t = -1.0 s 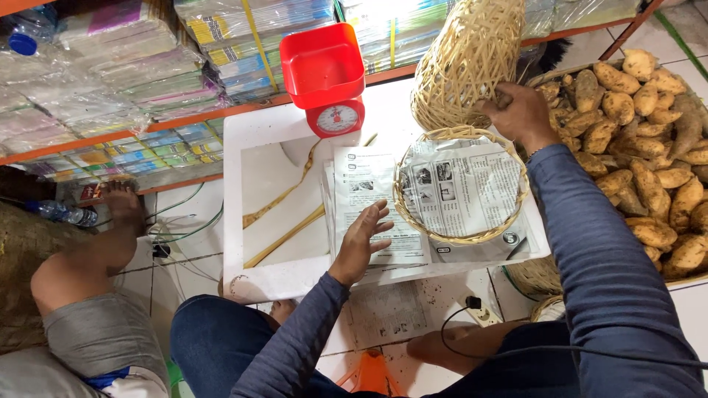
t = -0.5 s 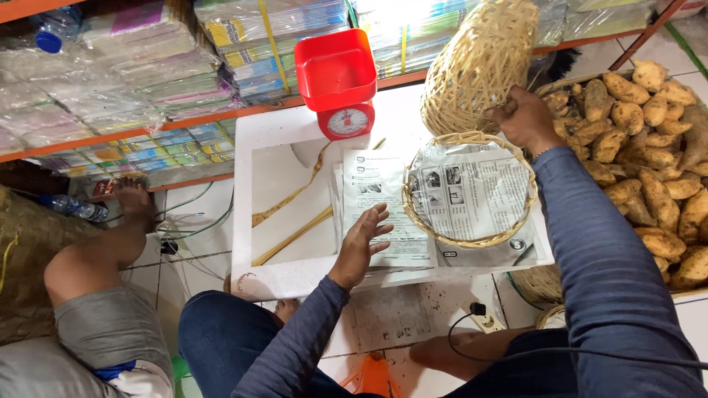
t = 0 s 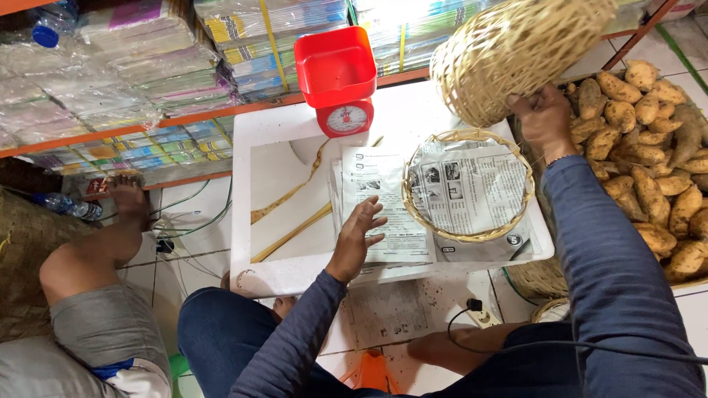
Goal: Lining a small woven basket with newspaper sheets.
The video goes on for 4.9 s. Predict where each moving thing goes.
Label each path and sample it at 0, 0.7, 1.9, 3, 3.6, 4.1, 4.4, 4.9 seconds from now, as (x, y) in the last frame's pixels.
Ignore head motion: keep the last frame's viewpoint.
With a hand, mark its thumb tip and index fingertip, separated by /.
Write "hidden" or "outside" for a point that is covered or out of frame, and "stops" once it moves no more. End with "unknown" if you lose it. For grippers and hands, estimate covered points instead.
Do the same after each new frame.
stack of woven bamboo baskets: (518, 57) (644, 51) (233, 121) (242, 109) (251, 125) stops
small newspaper-lined woven basket: (468, 186) (468, 186) (468, 186) (468, 186) (468, 186) (468, 186) (474, 188) (500, 123)
left hand: (367, 203)/(377, 197) (382, 194)/(367, 168) (231, 221)/(233, 182) (243, 155)/(244, 151) (262, 176)/(262, 184) (399, 192)/(396, 189) (418, 194)/(425, 201) (441, 128)/(446, 146)
right hand: (508, 92)/(519, 95) (623, 102)/(641, 100) (578, 161)/(655, 110) (554, 272)/(557, 254) (533, 242)/(531, 230) (538, 192)/(528, 197) (530, 193)/(522, 208) (539, 131)/(537, 159)

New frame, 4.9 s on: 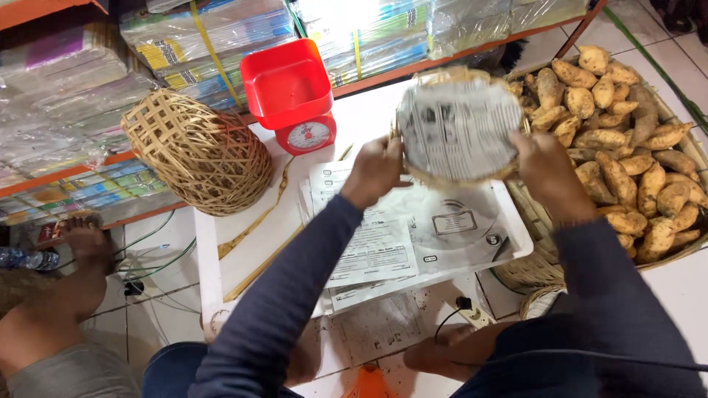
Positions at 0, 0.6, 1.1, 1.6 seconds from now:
small newspaper-lined woven basket: (459, 128) (432, 62) stops
left hand: (401, 139)/(409, 156) (400, 98)/(396, 86) (395, 61)/(401, 75) (383, 74)/(385, 80)
right hand: (499, 133)/(500, 161) (476, 56)/(475, 73) (474, 41)/(471, 65) (484, 36)/(477, 42)

